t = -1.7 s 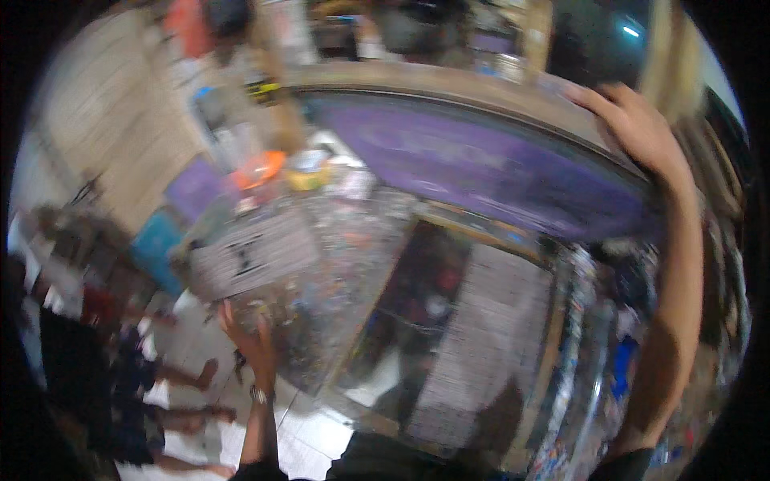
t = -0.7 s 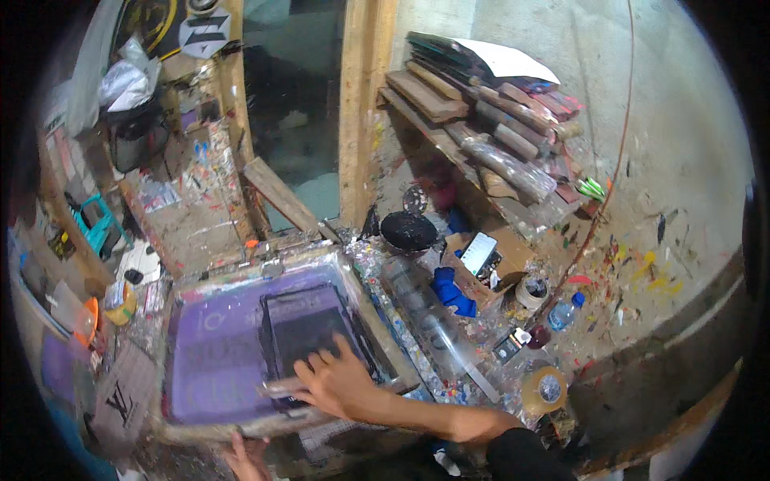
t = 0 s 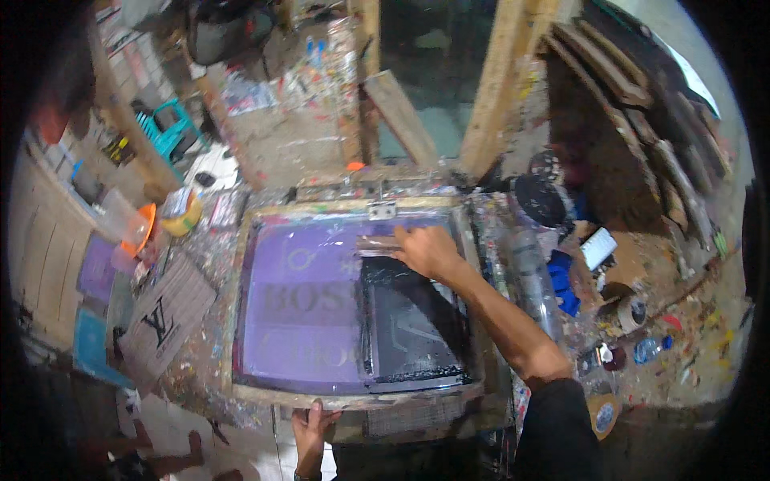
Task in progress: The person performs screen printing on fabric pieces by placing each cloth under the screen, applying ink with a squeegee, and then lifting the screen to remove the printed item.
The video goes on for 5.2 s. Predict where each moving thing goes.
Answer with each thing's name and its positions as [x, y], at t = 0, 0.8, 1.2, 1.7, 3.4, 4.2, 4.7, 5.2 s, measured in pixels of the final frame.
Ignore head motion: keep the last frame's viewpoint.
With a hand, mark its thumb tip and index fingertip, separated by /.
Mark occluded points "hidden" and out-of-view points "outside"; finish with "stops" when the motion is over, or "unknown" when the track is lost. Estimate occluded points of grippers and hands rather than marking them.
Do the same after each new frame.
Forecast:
wooden printing frame with purple screen: [355, 307] [317, 270] [279, 190] [297, 147] [344, 306] [341, 308] [345, 307] [348, 303]
wooden squeegee: [392, 245] [399, 265] [345, 102] [401, 39] [401, 356] [394, 304] [422, 353] [427, 350]
grey woven cloth: [415, 417] [415, 417] [395, 324] [227, 378] [202, 391] [202, 391] hidden hidden
left hand: [313, 402]/[310, 402] [305, 332]/[290, 314] [363, 265]/[356, 235] [199, 420]/[182, 423] [309, 396]/[299, 383] [318, 403]/[311, 393] [317, 407]/[313, 401] [315, 402]/[315, 398]
right hand: [391, 261]/[402, 241] [390, 290]/[459, 259] [371, 117]/[437, 85] [408, 37]/[452, 21] [399, 358]/[413, 336] [401, 308]/[407, 286] [412, 364]/[438, 344] [408, 356]/[423, 339]

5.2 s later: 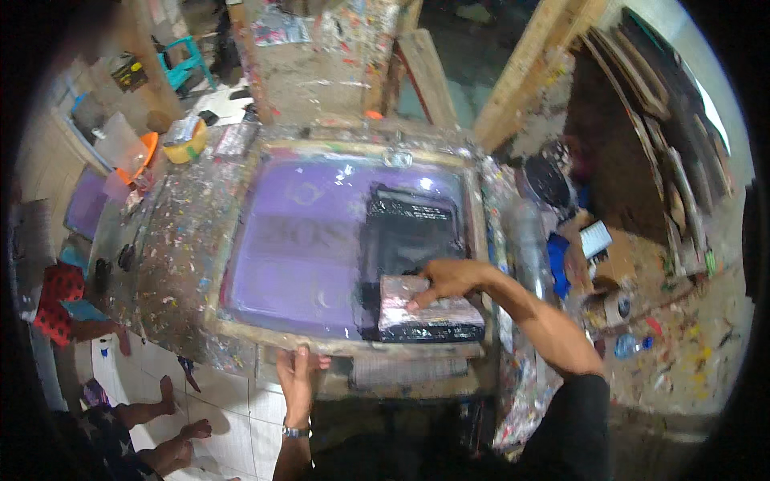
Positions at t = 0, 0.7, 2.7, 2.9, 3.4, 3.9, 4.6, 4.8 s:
wooden printing frame with purple screen: [353, 247] [353, 256] [372, 57] [325, 67] [379, 56] [399, 151] [357, 250] [356, 251]
wooden squeegee: [427, 305] [409, 310] outside outside outside [445, 88] [387, 292] [410, 212]
grey woven cloth: hidden hidden [422, 273] [399, 279] [410, 273] [400, 374] stops
left hand: [303, 347]/[302, 344] [297, 359]/[294, 356] [377, 359]/[353, 312] [385, 388]/[367, 340] [386, 387]/[368, 339] [375, 379]/[332, 315] [296, 339]/[290, 333] [299, 347]/[288, 338]
right hand: [410, 307]/[423, 295] [412, 317]/[421, 301] outside/[530, 16] outside/[470, 7] outside/[498, 16] [439, 108]/[496, 97] [391, 293]/[390, 280] [411, 220]/[412, 213]

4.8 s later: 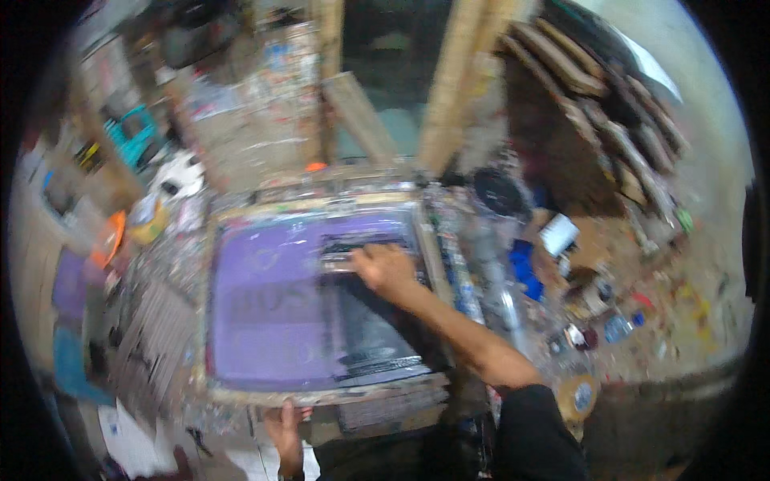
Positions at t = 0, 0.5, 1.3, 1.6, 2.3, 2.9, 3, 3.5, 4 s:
wooden printing frame with purple screen: [319, 303] [309, 303] [305, 305] [271, 267] [285, 121] [280, 111] [280, 107] [281, 109] [309, 91]
wooden squeegee: [359, 257] [345, 223] [375, 369] [350, 224] [330, 18] outside outside [363, 5] outside
grey woven cloth: [391, 406] [391, 406] [391, 406] [391, 406] [372, 317] [349, 333] [347, 332] [335, 331] [214, 368]
left hand: [286, 402]/[275, 396] [292, 406]/[281, 397] [269, 408]/[266, 404] [237, 325]/[212, 303] [330, 261]/[325, 239] [278, 307]/[250, 283] [278, 307]/[249, 285] [276, 303]/[275, 300] [225, 435]/[244, 437]
right hand: [360, 264]/[361, 258] [349, 238]/[356, 216] [364, 385]/[390, 360] [335, 245]/[406, 216] [326, 19]/[383, 35] outside/[364, 13] outside/[369, 14] [365, 0]/[384, 20] outside/[419, 2]

